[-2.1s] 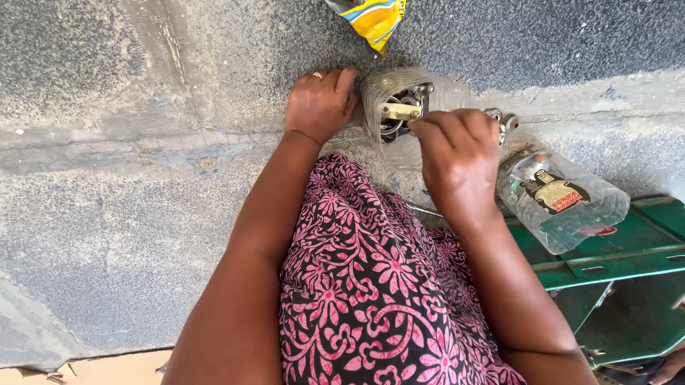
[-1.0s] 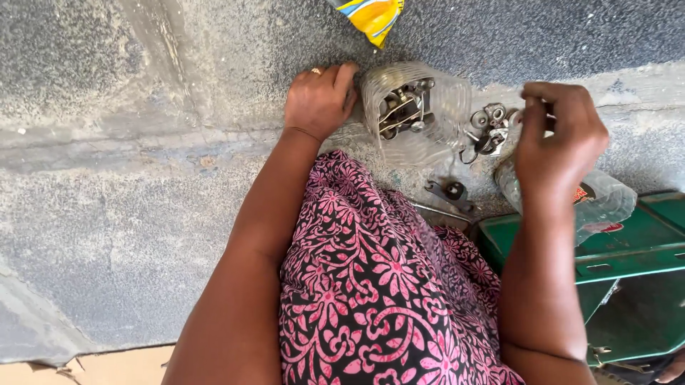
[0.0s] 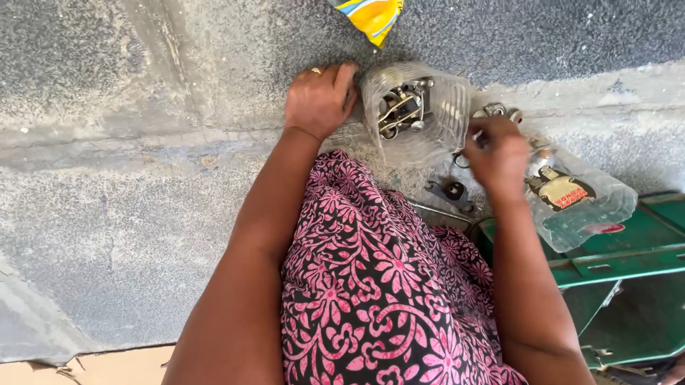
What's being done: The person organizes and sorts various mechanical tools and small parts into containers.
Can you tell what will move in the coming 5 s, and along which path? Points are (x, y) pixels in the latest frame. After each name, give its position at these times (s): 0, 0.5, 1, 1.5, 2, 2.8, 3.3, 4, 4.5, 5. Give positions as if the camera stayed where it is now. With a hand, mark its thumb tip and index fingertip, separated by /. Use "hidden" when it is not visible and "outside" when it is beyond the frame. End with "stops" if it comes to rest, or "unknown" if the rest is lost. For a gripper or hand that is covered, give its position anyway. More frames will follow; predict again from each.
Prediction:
metal engine valve: (476, 136) (518, 135) (434, 122) hidden hidden (422, 95) stops
bunch of washers and drill bit: (499, 113) (499, 113) (499, 113) (499, 113) (499, 113) (493, 116) (482, 127) (510, 116) (504, 149) (446, 125)
right hand: (468, 134)/(473, 124) (539, 116)/(527, 120) (446, 126)/(447, 113) (419, 110)/(418, 110) (424, 102)/(423, 102) (473, 134)/(488, 101) (474, 135)/(478, 117) (506, 122)/(517, 115) (511, 152)/(533, 156) (454, 134)/(460, 134)

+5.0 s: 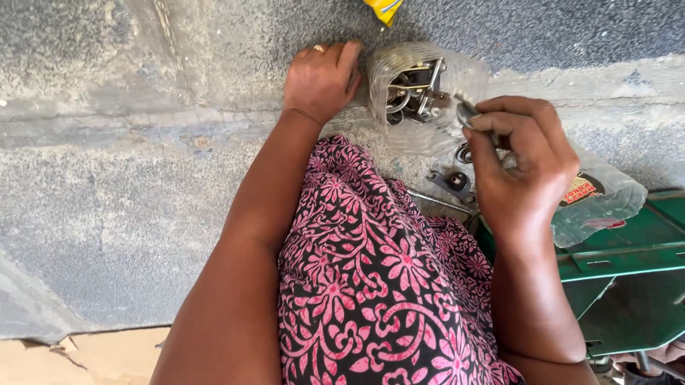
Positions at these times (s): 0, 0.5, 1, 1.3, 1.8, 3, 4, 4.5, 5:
bunch of washers and drill bit: (469, 114) (409, 106) (402, 106) stops
metal bearing rings: (464, 154) (470, 147) (474, 143) (477, 130) (469, 129) (419, 110) stops
small square metal plate: (505, 141) (505, 141) (505, 141) (505, 141) (505, 141) (505, 141) (485, 146) hidden hidden
round metal disc: hidden hidden hidden hidden hidden hidden (471, 117) (473, 127) (479, 132)
right hand: (470, 124)/(477, 124) (422, 145)/(424, 135) (448, 153)/(489, 123) (442, 136)/(472, 107) (458, 127)/(472, 120) (521, 137)/(528, 123) (502, 129)/(495, 120) (459, 138)/(478, 118) (463, 133)/(481, 123)

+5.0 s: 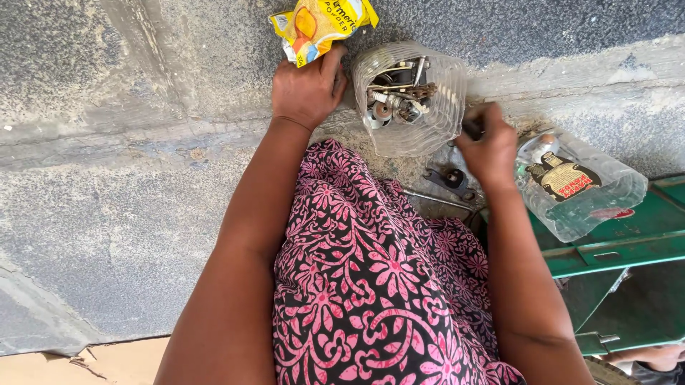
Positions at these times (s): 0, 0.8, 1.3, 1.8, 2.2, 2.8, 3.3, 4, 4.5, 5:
round metal disc: (472, 127) (478, 121) (530, 96) hidden hidden hidden hidden hidden hidden hidden
black round machine part: (454, 178) (454, 178) (454, 178) (448, 176) (497, 131) (387, 81) stops
metal socket wrench: (439, 200) (439, 200) (439, 200) (439, 200) (439, 200) (425, 198) (487, 150) (457, 168) (472, 151) (511, 128)
flat dark spanner: (445, 184) (445, 184) (445, 184) (445, 184) (445, 184) (445, 184) (445, 184) (456, 175) (463, 169) (481, 163)
right hand: (456, 129)/(473, 118) (462, 119)/(466, 101) (500, 103)/(542, 81) (447, 198)/(446, 174) (485, 141)/(516, 123) (445, 207)/(439, 197) (480, 160)/(475, 155) (454, 184)/(467, 171) (461, 172)/(471, 169) (490, 155)/(497, 149)

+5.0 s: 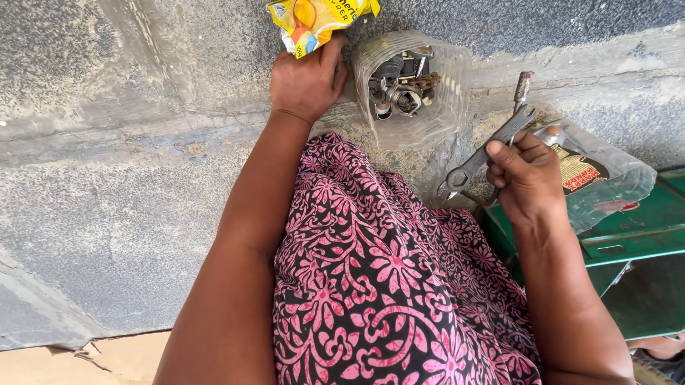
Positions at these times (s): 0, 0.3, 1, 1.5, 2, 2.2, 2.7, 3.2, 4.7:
yellow turmeric powder packet: (319, 20) (319, 20) outside (401, 35) (414, 106) (414, 106) (414, 106) (414, 106) (386, 120)
metal socket wrench: (516, 118) (545, 120) (561, 135) outside (610, 145) (579, 144) (545, 113) (471, 89) (667, 213)
flat dark spanner: (488, 151) (523, 180) hidden hidden outside outside outside (548, 143) outside
small dark cap and ring: hidden hidden (275, 45) (361, 164) (361, 154) (347, 134) (390, 97) (432, 102) hidden
left hand: (342, 60)/(340, 41) (342, 63)/(339, 43) (318, 44)/outside (422, 147)/(368, 149) (326, 54)/(416, 81) (268, 31)/(393, 45) (388, 97)/(422, 87) (457, 98)/(470, 63) (394, 70)/(365, 47)
right hand: (493, 146)/(501, 139) (514, 157)/(520, 149) (509, 147)/(516, 149) (599, 141)/(603, 142) (547, 146)/(547, 148) (525, 148)/(527, 150) (494, 128)/(496, 126) (443, 114)/(463, 100) (618, 218)/(614, 223)

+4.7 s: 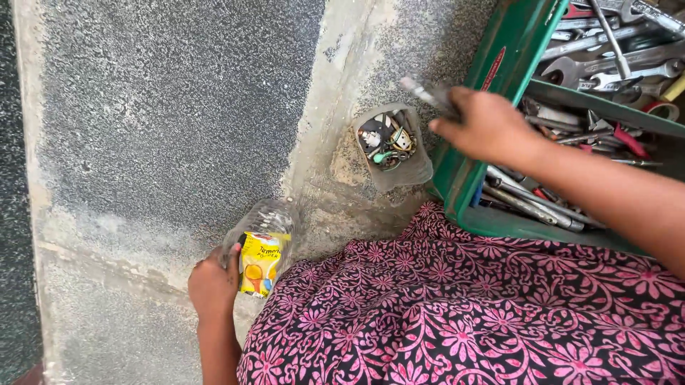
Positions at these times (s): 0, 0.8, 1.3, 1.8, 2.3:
clear ribbed plastic container: (262, 241) (282, 244) (537, 257) (579, 161) (564, 150)
clear plastic container with label: (393, 147) (401, 125) outside (636, 211) (567, 207)
yellow turmeric powder packet: (261, 262) (295, 268) (555, 290) (600, 159) (573, 148)
metal socket wrench: (430, 98) (646, 95) outside outside (671, 195)
flat dark spanner: (449, 105) outside outside outside outside
left hand: (237, 247)/(226, 251) (244, 265)/(230, 284) (482, 250)/(441, 262) (541, 177)/(503, 199) (505, 173)/(489, 169)
right hand: (434, 126)/(458, 117) (443, 101)/(448, 94) outside outside outside/(646, 194)

